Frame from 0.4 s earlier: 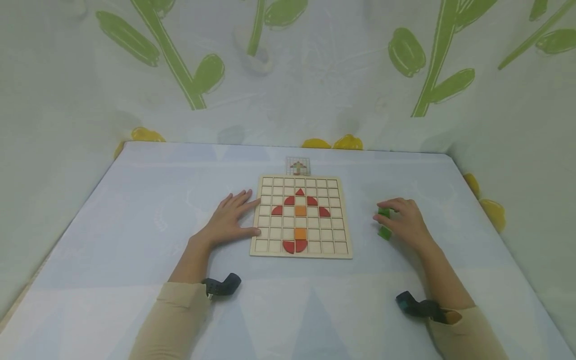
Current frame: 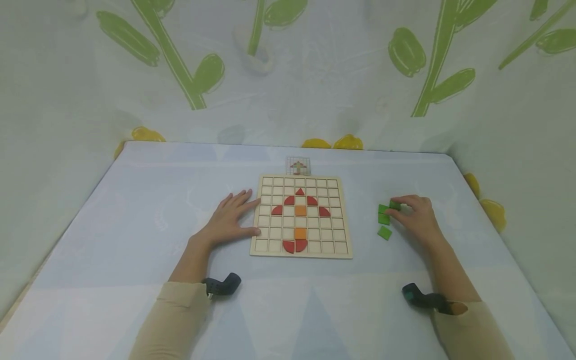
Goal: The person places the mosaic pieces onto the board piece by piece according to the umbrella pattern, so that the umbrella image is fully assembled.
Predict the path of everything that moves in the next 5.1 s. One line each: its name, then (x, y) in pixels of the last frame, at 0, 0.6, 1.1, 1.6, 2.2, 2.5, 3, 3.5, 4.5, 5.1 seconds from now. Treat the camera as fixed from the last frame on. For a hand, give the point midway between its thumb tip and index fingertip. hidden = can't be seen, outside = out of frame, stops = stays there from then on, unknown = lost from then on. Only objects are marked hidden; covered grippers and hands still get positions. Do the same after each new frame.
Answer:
green square tile: (395, 205) (395, 204) (390, 202) (380, 198) (367, 196) (361, 193) (343, 193) (324, 192) (299, 198) (300, 200)
right hand: (390, 207) (395, 204) (391, 201) (381, 198) (367, 196) (361, 195) (342, 195) (322, 194) (296, 200) (298, 199)

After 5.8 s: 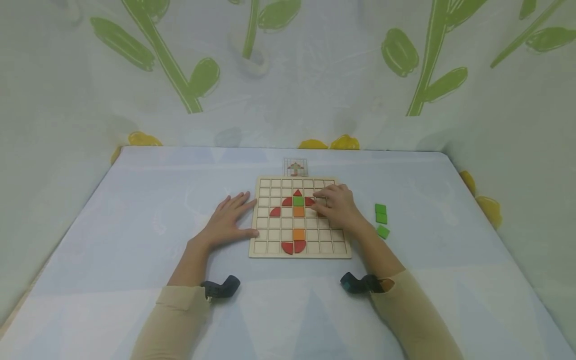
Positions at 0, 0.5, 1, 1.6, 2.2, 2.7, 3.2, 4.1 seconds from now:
green square tile: (383, 231) (383, 231) (383, 231) (383, 231) (383, 231) (381, 231) (378, 231) (358, 220)
right hand: (311, 201) (326, 205) (340, 209) (363, 214) (382, 227) (382, 233) (378, 233) (357, 223)

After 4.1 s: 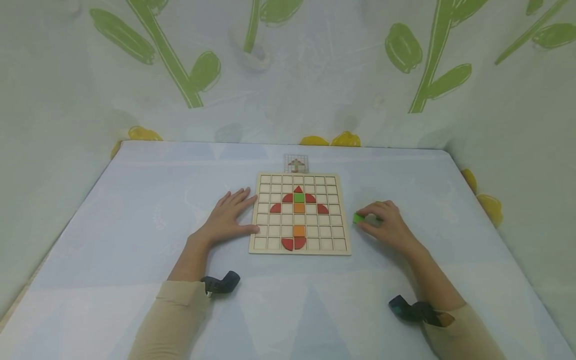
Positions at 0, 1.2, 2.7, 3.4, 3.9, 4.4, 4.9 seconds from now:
green square tile: (358, 218) (335, 210) (290, 206) stops
right hand: (358, 221) (333, 212) (289, 209) (285, 211) (287, 209) (296, 209) (307, 207)

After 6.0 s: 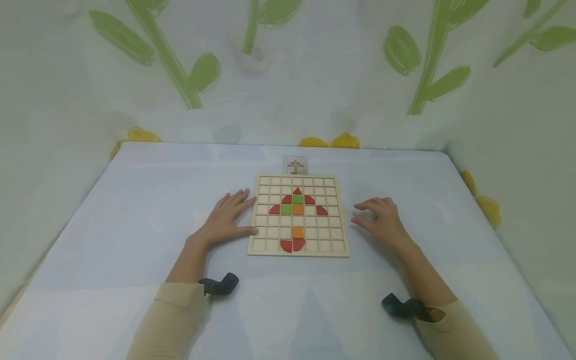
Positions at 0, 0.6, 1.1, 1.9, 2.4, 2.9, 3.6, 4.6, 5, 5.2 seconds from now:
green square tile: (381, 218) (381, 218) (380, 217) (372, 218) (361, 215) (350, 210) (332, 207) (310, 208) stops
right hand: (353, 215) (376, 218) (378, 219) (369, 221) (358, 218) (347, 213) (327, 209) (306, 210) stops

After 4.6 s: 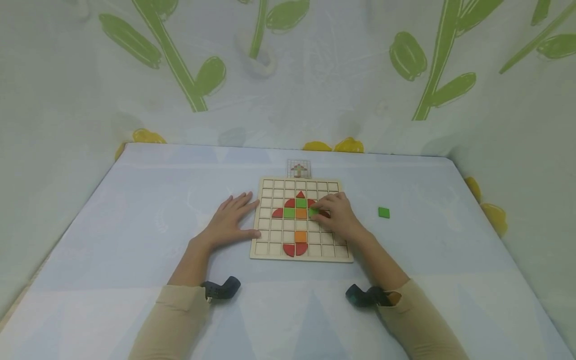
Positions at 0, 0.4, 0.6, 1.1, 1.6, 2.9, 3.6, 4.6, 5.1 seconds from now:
green square tile: (383, 212) (383, 212) (383, 212) (383, 212) (383, 212) (383, 212) (384, 212) (372, 213) (358, 213)
right hand: (309, 214) (309, 214) (309, 214) (310, 214) (318, 212) (366, 209) (384, 212) (371, 214) (357, 215)

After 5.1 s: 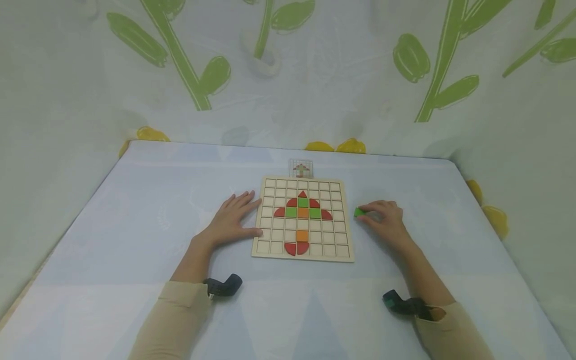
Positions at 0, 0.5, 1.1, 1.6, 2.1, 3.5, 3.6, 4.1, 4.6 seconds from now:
green square tile: (359, 213) (341, 213) (319, 216) (306, 221) stops
right hand: (359, 215) (339, 216) (315, 219) (301, 225) (299, 226) (292, 250) (294, 250) (299, 250) unknown

